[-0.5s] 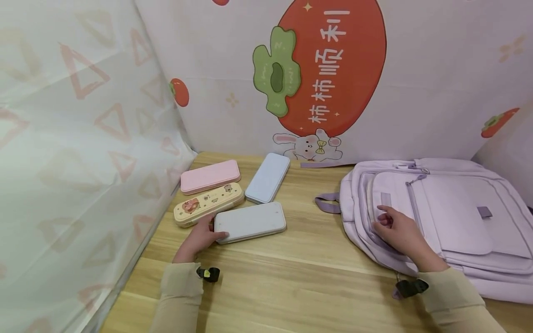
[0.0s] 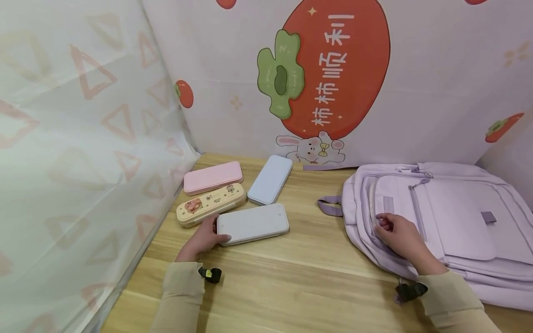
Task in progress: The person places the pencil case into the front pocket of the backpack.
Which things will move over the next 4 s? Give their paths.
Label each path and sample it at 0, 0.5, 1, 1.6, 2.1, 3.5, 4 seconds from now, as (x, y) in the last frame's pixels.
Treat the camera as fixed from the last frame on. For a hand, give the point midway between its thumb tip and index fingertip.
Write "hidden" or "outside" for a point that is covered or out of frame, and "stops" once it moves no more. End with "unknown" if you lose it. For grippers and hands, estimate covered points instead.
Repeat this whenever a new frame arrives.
white pencil case: (252, 224) (253, 222) (253, 223) (255, 219) (259, 211) (307, 196) (333, 199)
left hand: (224, 227) (223, 225) (220, 223) (221, 221) (225, 216) (272, 199) (295, 197)
right hand: (379, 225) (383, 224) (385, 222) (388, 217) (392, 215) (415, 204) (422, 203)

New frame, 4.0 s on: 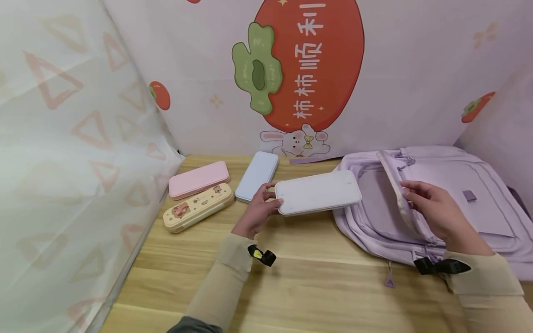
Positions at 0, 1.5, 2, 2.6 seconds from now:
white pencil case: (318, 192) (371, 207) (382, 209) (389, 211)
left hand: (281, 193) (339, 195) (353, 198) (373, 203)

